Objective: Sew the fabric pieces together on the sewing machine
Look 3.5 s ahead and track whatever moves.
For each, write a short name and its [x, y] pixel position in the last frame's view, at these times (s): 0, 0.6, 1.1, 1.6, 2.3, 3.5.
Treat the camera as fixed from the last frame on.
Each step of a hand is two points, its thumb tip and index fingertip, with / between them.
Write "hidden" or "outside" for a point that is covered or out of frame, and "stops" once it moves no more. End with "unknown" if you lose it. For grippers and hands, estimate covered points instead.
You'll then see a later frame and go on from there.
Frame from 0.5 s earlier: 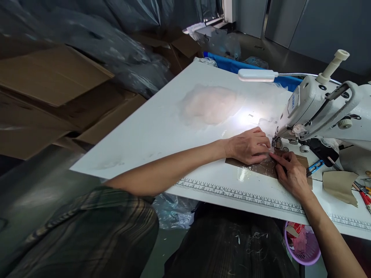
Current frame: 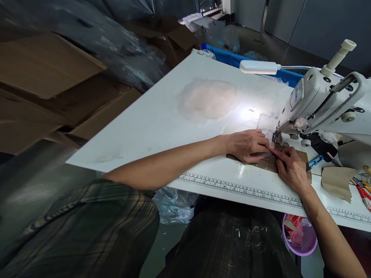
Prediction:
left hand: [262, 156]/[266, 157] [265, 151]/[263, 157] [265, 152]/[262, 158] [261, 156]/[264, 157] [261, 153]/[264, 151] [266, 153]/[269, 139]
right hand: [279, 157]/[270, 149] [279, 158]/[270, 148] [278, 159]/[269, 149] [278, 158]/[270, 149] [277, 155]/[271, 145] [290, 155]/[289, 150]

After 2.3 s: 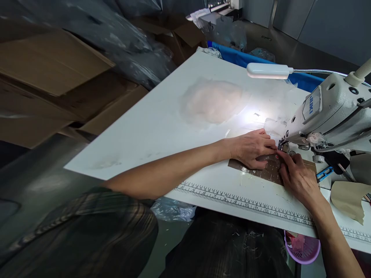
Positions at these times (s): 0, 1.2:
left hand: [266, 162]/[270, 158] [272, 161]/[275, 146]
right hand: [283, 163]/[277, 151] [298, 166]/[296, 159]

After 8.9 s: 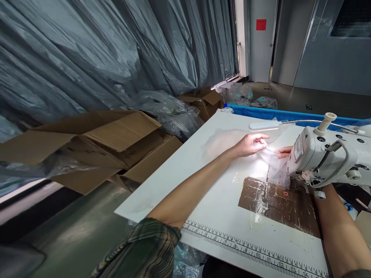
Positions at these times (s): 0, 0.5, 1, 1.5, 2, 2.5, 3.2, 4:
sheer white fabric piece: [276, 165] [278, 166] [278, 161] [273, 173] stops
left hand: [266, 146]/[270, 139] [269, 158]/[257, 160] [270, 150]/[274, 151] outside outside outside outside outside

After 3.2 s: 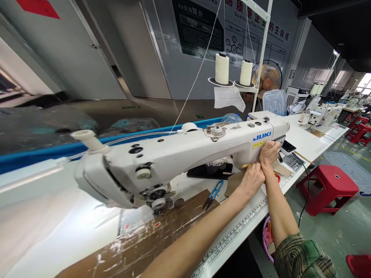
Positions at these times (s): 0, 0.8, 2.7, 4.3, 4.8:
sheer white fabric piece: [133, 221] [133, 221] [146, 195] [118, 215] [118, 215]
sheer white fabric piece: hidden hidden hidden outside [113, 268]
left hand: [259, 171]/[260, 169] [260, 171]/[260, 171] [126, 187]/[128, 179] outside [91, 257]/[101, 249]

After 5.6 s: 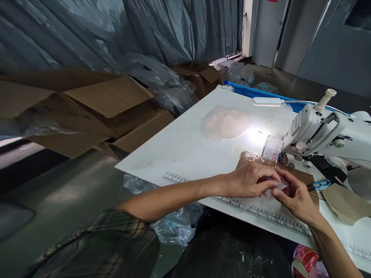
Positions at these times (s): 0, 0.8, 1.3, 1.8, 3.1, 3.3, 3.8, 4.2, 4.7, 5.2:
sheer white fabric piece: [268, 193] [267, 169] [269, 171] [270, 174] [271, 175] [271, 175] [270, 174] stops
left hand: [277, 181]/[279, 183] [270, 157]/[270, 155] [272, 172]/[280, 162] [272, 172]/[271, 174] [272, 172]/[269, 176] [271, 173]/[268, 176] [271, 174]/[269, 176] [272, 163]/[272, 163] [271, 170]/[274, 168] [273, 168]/[275, 164]
right hand: [271, 190]/[268, 172] [276, 169]/[280, 169] [275, 176]/[272, 176] [288, 171]/[281, 169] [281, 176]/[274, 168] [282, 175]/[275, 167] [281, 181]/[272, 175] stops

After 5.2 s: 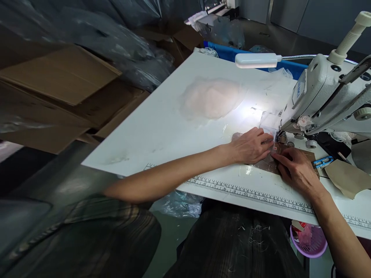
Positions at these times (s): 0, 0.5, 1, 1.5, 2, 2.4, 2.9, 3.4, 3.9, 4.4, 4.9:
sheer white fabric piece: [268, 152] [270, 144] [270, 142] [270, 139] [270, 139] [272, 137] [272, 134] [272, 131] [271, 128] stops
left hand: [270, 149]/[272, 144] [271, 144]/[274, 141] [270, 145]/[275, 141] [271, 145]/[275, 141] [269, 149]/[270, 150] [269, 152]/[267, 153] [267, 155]/[269, 156] [266, 154]/[269, 153] [268, 154]/[269, 148] [270, 154]/[271, 142] [271, 153]/[271, 139]
right hand: [280, 161]/[271, 154] [280, 159]/[272, 148] [279, 160]/[271, 149] [279, 158]/[272, 148] [279, 156]/[273, 148] [279, 156]/[274, 147] [279, 156]/[274, 148] [278, 154]/[274, 145] [278, 153]/[275, 144] [286, 150]/[281, 147] [295, 140]/[290, 147]

